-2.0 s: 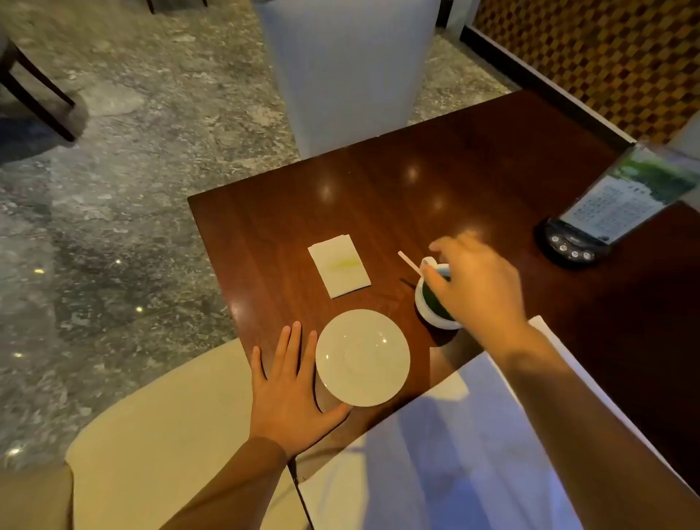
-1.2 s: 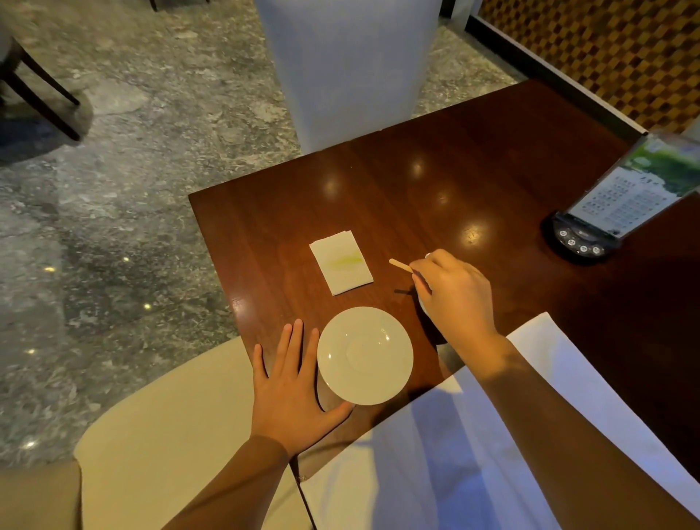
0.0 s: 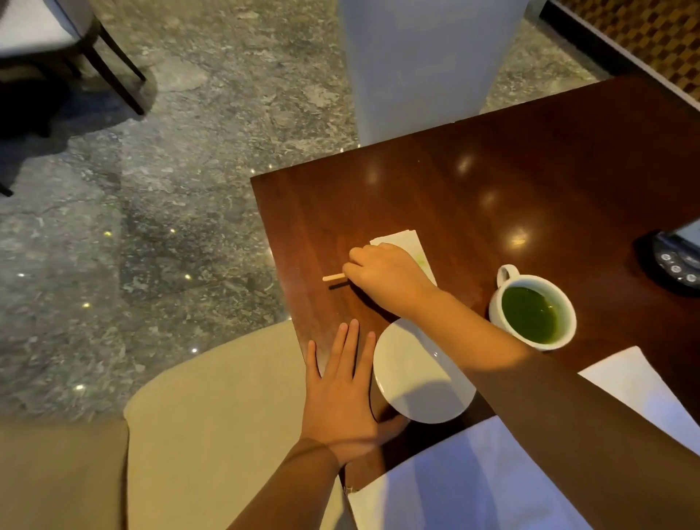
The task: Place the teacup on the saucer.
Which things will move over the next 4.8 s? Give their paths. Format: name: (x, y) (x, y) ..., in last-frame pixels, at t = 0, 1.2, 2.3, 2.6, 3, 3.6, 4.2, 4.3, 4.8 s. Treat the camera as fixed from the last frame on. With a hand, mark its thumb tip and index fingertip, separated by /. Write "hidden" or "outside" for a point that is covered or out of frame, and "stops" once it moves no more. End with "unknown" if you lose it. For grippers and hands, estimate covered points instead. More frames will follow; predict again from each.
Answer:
wooden stir stick: (343, 275) (371, 274) stops
white teacup of green tea: (533, 313) (532, 314) (462, 337) (432, 353) (428, 355) (426, 354) (428, 357) stops
left hand: (411, 411)/(370, 334) (414, 404)/(371, 333) (415, 402)/(373, 331) (416, 402)/(373, 332) (416, 401)/(372, 332) (415, 403)/(372, 333) (412, 407)/(371, 328) (408, 411)/(370, 325) (403, 529)/(380, 524)
right hand: (370, 291)/(360, 279) (483, 313)/(516, 260) (423, 360)/(447, 285) (401, 377)/(420, 301) (398, 377)/(416, 304) (392, 376)/(423, 305) (396, 382)/(434, 308) (412, 392)/(449, 328) outside

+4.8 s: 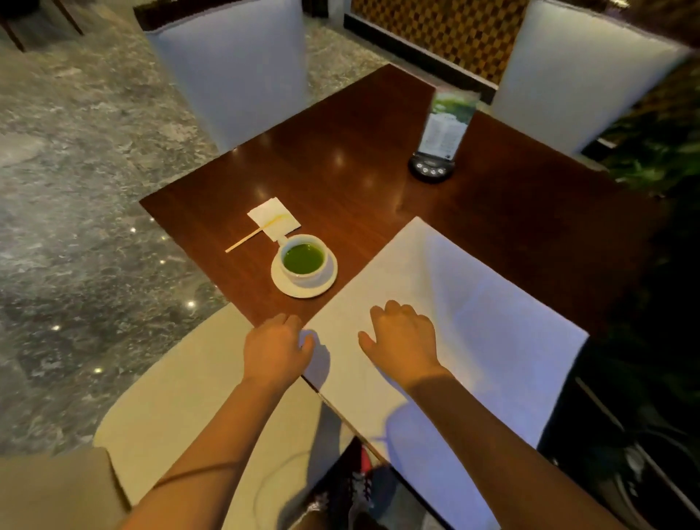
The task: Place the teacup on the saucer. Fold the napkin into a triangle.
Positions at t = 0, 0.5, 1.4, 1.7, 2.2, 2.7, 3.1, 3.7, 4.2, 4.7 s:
large white cloth napkin: (443, 352) (443, 352) (443, 352) (443, 352) (443, 352) (443, 352) (443, 352) (443, 352) (432, 344) (445, 370)
left hand: (306, 336)/(293, 340) (419, 419)/(415, 390) (411, 349)/(387, 319) (412, 348)/(384, 318) (411, 349)/(382, 320) (414, 348)/(385, 318) (439, 411)/(423, 370) outside/(462, 472) (462, 445)/(462, 450) (463, 454)/(479, 483)
right hand: (360, 322)/(375, 310) (424, 417)/(429, 389) (436, 350)/(435, 319) (430, 297)/(427, 271) (393, 262)/(394, 236) (554, 320)/(566, 299) (488, 441)/(473, 398) (508, 522)/(485, 492) (503, 428)/(499, 427) (534, 439)/(530, 435)

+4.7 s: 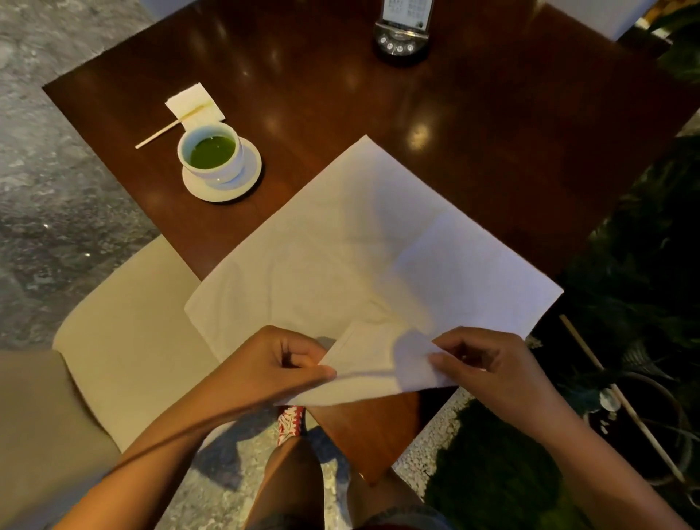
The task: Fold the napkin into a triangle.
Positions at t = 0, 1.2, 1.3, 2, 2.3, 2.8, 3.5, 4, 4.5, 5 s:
large white cloth napkin: (372, 286) (365, 260) (365, 258) (363, 256) (363, 249) (347, 244) (356, 240) stops
left hand: (336, 369)/(329, 399) (335, 160)/(332, 163) (336, 158)/(333, 162) (377, 185)/(367, 154) (383, 189)/(369, 153) (432, 268)/(426, 239) (355, 281)/(330, 237) (297, 272)/(288, 242) (260, 267)/(239, 245) (376, 250)/(358, 220)
right hand: (429, 359)/(423, 354) (401, 160)/(401, 166) (399, 161)/(401, 166) (382, 206)/(400, 183) (470, 254)/(501, 230) (455, 268)/(471, 238) (460, 250)/(484, 218) (336, 257)/(343, 229) (336, 259)/(344, 230) (427, 283)/(430, 248)

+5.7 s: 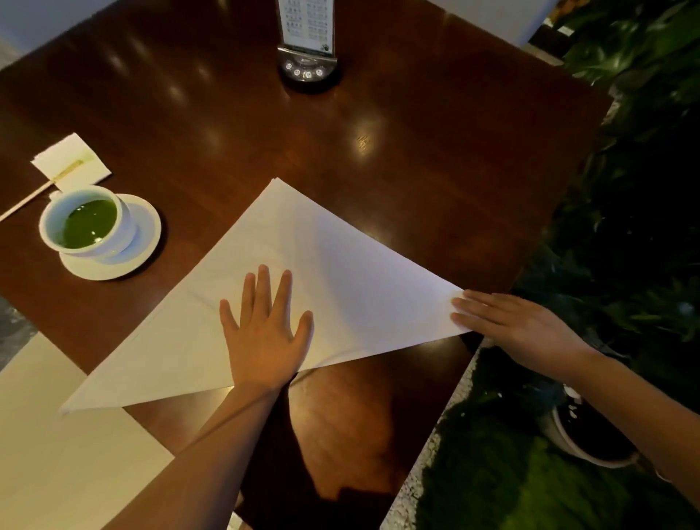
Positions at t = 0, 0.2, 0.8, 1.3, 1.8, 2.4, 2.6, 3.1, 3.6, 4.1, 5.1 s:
large white cloth napkin: (284, 301) (285, 300) (262, 296) (262, 302) (264, 293) (257, 296) (258, 297) (259, 296) (264, 296) (257, 293) (243, 289)
left hand: (309, 308)/(284, 272) (309, 308)/(284, 272) (304, 302)/(285, 273) (306, 308)/(285, 275) (299, 310)/(298, 279) (317, 327)/(301, 290) (316, 327)/(300, 293) (308, 345)/(310, 310) (218, 356)/(211, 320) (110, 384)/(110, 398) (110, 343)/(126, 344)
right hand: (512, 337)/(455, 310) (490, 324)/(471, 313) (318, 179)/(323, 178) (282, 184)/(289, 195) (276, 231)/(278, 205) (291, 248)/(300, 212) (308, 286)/(319, 253) (333, 249)/(349, 208) (287, 295)/(292, 256) (276, 302)/(281, 261) (157, 342)/(157, 296)

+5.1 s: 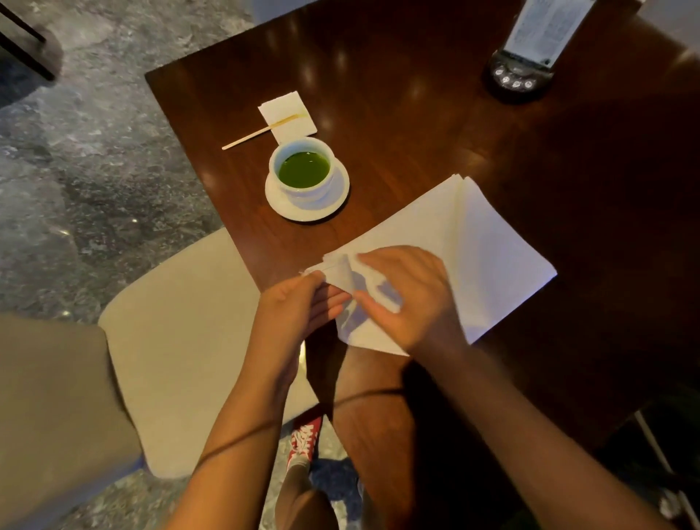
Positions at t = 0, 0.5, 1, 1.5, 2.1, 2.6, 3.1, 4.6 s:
large white cloth napkin: (437, 268) (446, 266) (445, 266) (447, 270) (447, 269) (448, 265) (446, 277) (452, 308)
left hand: (321, 274)/(337, 280) (379, 243)/(404, 248) (424, 250)/(421, 219) (420, 261)/(409, 224) (424, 272)/(412, 232) (444, 353)/(467, 318) (414, 239)/(394, 206) (429, 235)/(429, 235)
right hand: (355, 287)/(371, 248) (428, 232)/(430, 228) (450, 178)/(454, 184) (431, 205)/(430, 176) (439, 209)/(436, 182) (437, 206)/(434, 181) (438, 216)/(438, 189) (494, 248)/(495, 248)

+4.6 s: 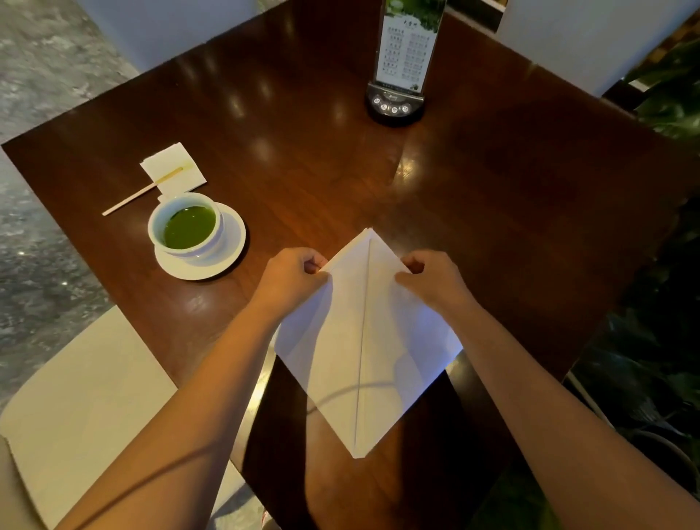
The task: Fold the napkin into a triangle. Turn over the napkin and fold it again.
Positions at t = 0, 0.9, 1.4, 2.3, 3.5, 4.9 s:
large white cloth napkin: (366, 339) (363, 294) (362, 321) (363, 321) (364, 317) (360, 342)
left hand: (329, 270)/(330, 271) (356, 291)/(339, 250) (361, 337)/(342, 286) (362, 344)/(340, 287) (352, 407)/(358, 372) (320, 315)/(320, 305)
right hand: (395, 272)/(396, 271) (386, 290)/(397, 255) (381, 325)/(395, 289) (403, 331)/(418, 293) (388, 390)/(388, 377) (396, 320)/(399, 316)

